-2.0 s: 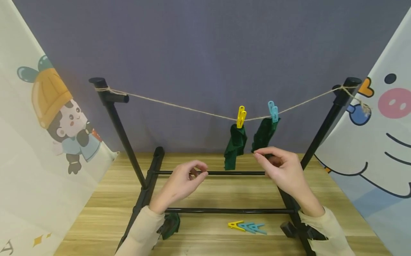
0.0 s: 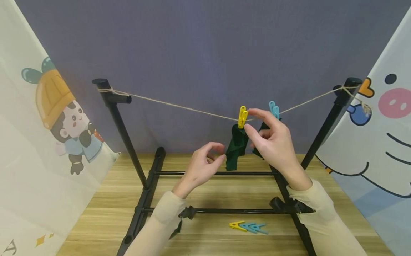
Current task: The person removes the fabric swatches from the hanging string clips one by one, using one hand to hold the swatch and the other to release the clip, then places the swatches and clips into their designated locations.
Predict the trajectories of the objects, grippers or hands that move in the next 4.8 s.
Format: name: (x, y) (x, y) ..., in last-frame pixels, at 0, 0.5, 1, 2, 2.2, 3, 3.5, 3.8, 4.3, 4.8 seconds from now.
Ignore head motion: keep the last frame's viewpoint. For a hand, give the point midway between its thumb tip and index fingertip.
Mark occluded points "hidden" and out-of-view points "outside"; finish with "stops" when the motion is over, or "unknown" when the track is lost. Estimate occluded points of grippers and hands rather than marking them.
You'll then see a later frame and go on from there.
yellow clothespin: (243, 117) (243, 117) (243, 118) (243, 118) (241, 119) (242, 121) (244, 120) (247, 117) (253, 112) (252, 120)
dark green fabric swatch: (237, 146) (237, 146) (238, 147) (238, 148) (238, 148) (236, 149) (234, 158) (235, 159) (229, 161) (225, 164)
right hand: (249, 119) (246, 114) (247, 113) (245, 115) (243, 116) (244, 119) (247, 119) (253, 115) (259, 110) (257, 118)

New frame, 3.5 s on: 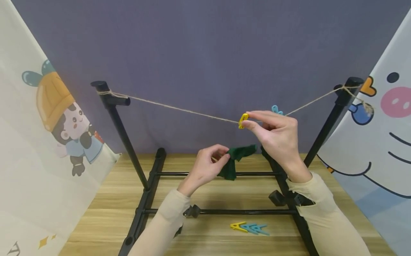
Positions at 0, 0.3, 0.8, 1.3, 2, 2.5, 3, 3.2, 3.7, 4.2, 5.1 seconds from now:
yellow clothespin: (243, 121) (247, 118) (253, 113) (252, 120) (253, 129) (251, 138) (250, 145) (251, 147) (252, 152) (252, 156) (255, 167)
dark green fabric swatch: (234, 159) (235, 160) (229, 162) (225, 165) (221, 169) (220, 172) (217, 174) (216, 174) (214, 177) (212, 180) (207, 183)
left hand: (232, 155) (231, 155) (228, 156) (223, 158) (219, 162) (218, 165) (215, 168) (214, 169) (212, 171) (209, 174) (203, 179)
right hand: (247, 120) (253, 116) (259, 112) (257, 119) (258, 127) (257, 136) (257, 143) (257, 145) (257, 149) (258, 155) (260, 166)

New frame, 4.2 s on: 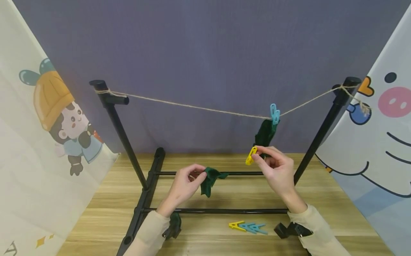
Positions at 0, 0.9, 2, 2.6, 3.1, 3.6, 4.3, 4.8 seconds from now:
yellow clothespin: (251, 156) (253, 166) (260, 175) (264, 181) (266, 188) (271, 190) (265, 213) (265, 220)
dark green fabric swatch: (211, 179) (206, 183) (200, 194) (195, 200) (190, 206) (186, 209) (185, 213) (183, 223)
left hand: (208, 174) (202, 179) (197, 190) (192, 197) (187, 203) (183, 209) (178, 216) (175, 230)
right hand: (257, 154) (258, 165) (266, 174) (269, 181) (272, 188) (276, 191) (270, 213) (267, 222)

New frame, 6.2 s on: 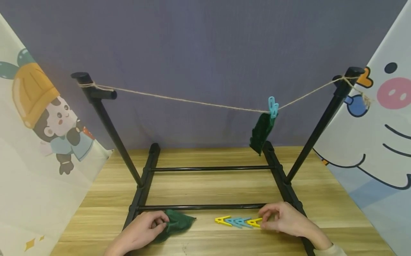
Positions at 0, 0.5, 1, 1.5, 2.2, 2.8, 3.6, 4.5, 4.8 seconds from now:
left hand: (169, 228) (166, 221) (167, 216) (171, 212) (176, 208) (182, 205) (191, 199) (202, 188) (206, 184)
right hand: (262, 223) (260, 224) (257, 224) (256, 223) (259, 208) (258, 199) (259, 186) (261, 172) (262, 168)

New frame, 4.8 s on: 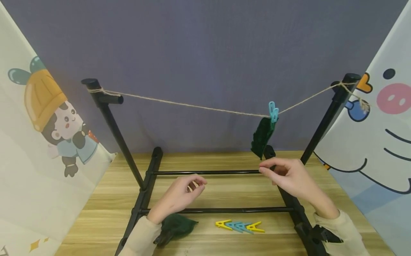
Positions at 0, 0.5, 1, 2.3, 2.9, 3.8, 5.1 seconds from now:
left hand: (208, 187) (214, 181) (220, 173) (245, 150) (253, 140) (263, 132) (266, 135)
right hand: (263, 171) (268, 162) (278, 151) (289, 118) (280, 106) (275, 103) (281, 104)

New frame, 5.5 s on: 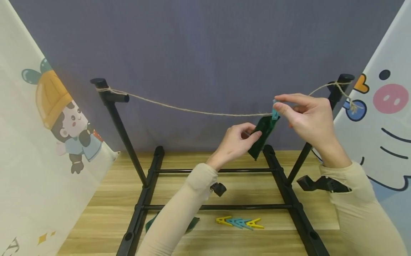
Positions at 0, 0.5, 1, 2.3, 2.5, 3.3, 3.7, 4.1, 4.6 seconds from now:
blue clothespin: (275, 111) (276, 106) (276, 107) (285, 111) (286, 112) (295, 107) (287, 116) (280, 130) (279, 140)
dark green fabric swatch: (262, 136) (252, 144) (243, 147) (221, 161) (218, 164) (206, 170) (202, 174) (200, 177) (197, 181)
left hand: (263, 134) (257, 136) (246, 140) (224, 158) (221, 160) (209, 166) (205, 170) (203, 174) (199, 178)
right hand: (278, 102) (283, 95) (285, 97) (294, 105) (296, 105) (310, 97) (300, 109) (290, 124) (289, 135)

